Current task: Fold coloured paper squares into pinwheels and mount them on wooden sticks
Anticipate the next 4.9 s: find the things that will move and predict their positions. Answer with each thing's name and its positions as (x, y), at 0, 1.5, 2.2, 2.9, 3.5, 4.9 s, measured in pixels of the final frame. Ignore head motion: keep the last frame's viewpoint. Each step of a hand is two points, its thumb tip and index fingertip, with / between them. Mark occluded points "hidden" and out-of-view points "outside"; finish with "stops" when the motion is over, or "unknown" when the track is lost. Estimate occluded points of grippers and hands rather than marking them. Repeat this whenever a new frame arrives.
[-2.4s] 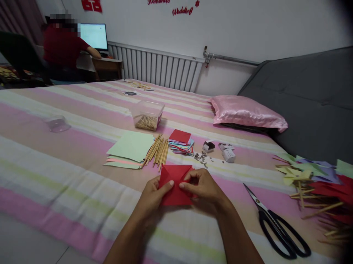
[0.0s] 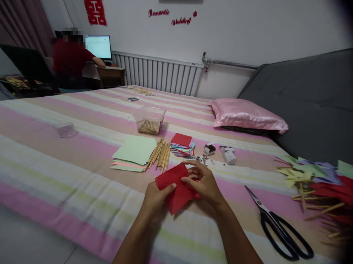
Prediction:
red paper pinwheel sheet: (176, 186) (169, 179) (170, 179) (173, 178) (176, 181) (158, 178)
left hand: (179, 184)/(177, 180) (171, 177)/(171, 176) (172, 178)/(172, 180) (174, 177)/(173, 174) (175, 179)/(176, 182) (163, 175)/(161, 175)
right hand: (183, 179)/(183, 164) (174, 178)/(177, 183) (175, 179)/(178, 185) (175, 176)/(177, 180) (179, 178)/(181, 181) (183, 174)/(183, 170)

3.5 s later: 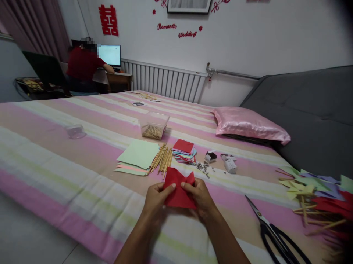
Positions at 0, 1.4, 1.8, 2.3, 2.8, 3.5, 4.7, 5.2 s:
red paper pinwheel sheet: (178, 186) (161, 182) (162, 181) (167, 180) (171, 181) (171, 181) (178, 195) (176, 192)
left hand: (178, 185)/(178, 187) (166, 179)/(164, 180) (165, 179)/(163, 178) (170, 180)/(169, 181) (173, 180)/(173, 182) (174, 180)/(171, 179) (181, 197)/(176, 199) (177, 190)/(173, 193)
right hand: (181, 183)/(183, 187) (185, 180)/(185, 176) (172, 196)/(167, 190) (173, 184)/(174, 189) (177, 182)/(178, 188) (177, 182)/(185, 176) (180, 196)/(180, 173) (183, 181)/(184, 168)

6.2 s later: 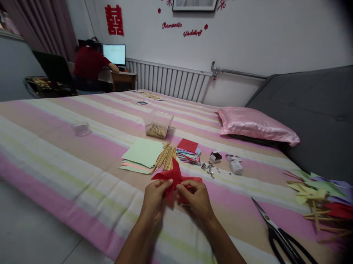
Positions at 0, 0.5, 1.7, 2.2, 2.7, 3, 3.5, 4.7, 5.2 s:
small metal thumbtack: hidden hidden hidden hidden hidden hidden (215, 177) (213, 171) (179, 183)
left hand: (175, 180)/(173, 184) (179, 181)/(179, 182) (177, 180)/(175, 181) (178, 180)/(175, 181) (179, 181)/(177, 182) (179, 181)/(177, 182) (179, 182)/(177, 182) (179, 180)/(177, 182) (183, 182)/(178, 185)
right hand: (177, 185)/(177, 189) (180, 184)/(183, 189) (209, 173)/(205, 170) (214, 169)/(211, 167) (218, 179)/(215, 174) (221, 180)/(217, 175) (218, 178)/(214, 177) (214, 173)/(212, 173) (183, 186)/(180, 185)

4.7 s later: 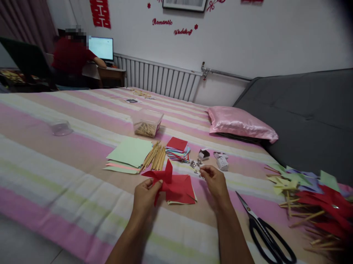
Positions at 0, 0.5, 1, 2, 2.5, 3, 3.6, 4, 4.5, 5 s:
red paper pinwheel sheet: (162, 179) (163, 180) (164, 179) (166, 179) (170, 181) (170, 183) (178, 180) (184, 178) (185, 180) (184, 176)
small metal thumbtack: (200, 169) (165, 183) (166, 183) hidden hidden hidden hidden hidden hidden hidden
left hand: (165, 180)/(164, 181) (169, 182)/(164, 185) (169, 183)/(166, 185) (170, 182)/(167, 183) (170, 184)/(170, 181) (169, 188)/(170, 186) (167, 191)/(163, 170) (191, 209)/(176, 167) (201, 228)/(182, 170) (151, 205)/(129, 157)
right hand: (200, 171)/(199, 171) (169, 185)/(166, 185) (169, 183)/(168, 185) (169, 182)/(176, 176) (168, 184)/(166, 179) (167, 185)/(166, 182) (176, 180)/(174, 178) (180, 177)/(179, 174) (180, 178)/(179, 174) (184, 178)/(183, 174)

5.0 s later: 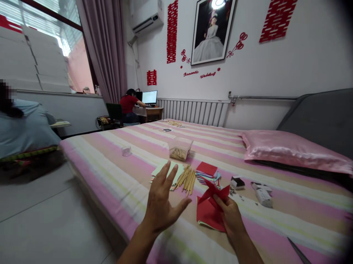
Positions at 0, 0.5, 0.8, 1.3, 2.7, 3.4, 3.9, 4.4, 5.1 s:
red paper pinwheel sheet: (214, 194) (218, 193) (220, 193) (225, 189) (280, 192) (272, 193) (264, 191) stops
left hand: (188, 198)/(178, 166) (175, 193)/(163, 168) (194, 194)/(181, 168) (200, 174)/(190, 155) (223, 192)/(224, 186) (235, 181)/(231, 172) (183, 179)/(183, 179) stops
right hand: (213, 195)/(213, 192) (218, 194)/(217, 192) (219, 193)/(219, 190) (224, 190)/(224, 188) (276, 191)/(276, 191) (269, 193)/(269, 192) (261, 191)/(261, 191) stops

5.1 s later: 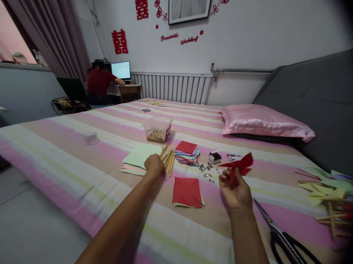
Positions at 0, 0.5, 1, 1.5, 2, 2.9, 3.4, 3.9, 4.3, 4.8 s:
red paper pinwheel sheet: (238, 166) (232, 167) (208, 182) (185, 190) (181, 186) stops
wooden stick: (162, 155) (163, 165) (183, 177) (172, 179) (173, 181) (175, 181) stops
left hand: (160, 163)/(159, 162) (165, 167)/(166, 171) (169, 186)/(170, 194) (158, 183)/(157, 189) (159, 184)/(157, 191) stops
right hand: (235, 167)/(234, 167) (229, 168)/(229, 166) (201, 181)/(202, 181) (191, 185)/(190, 185) (187, 187)/(189, 186) stops

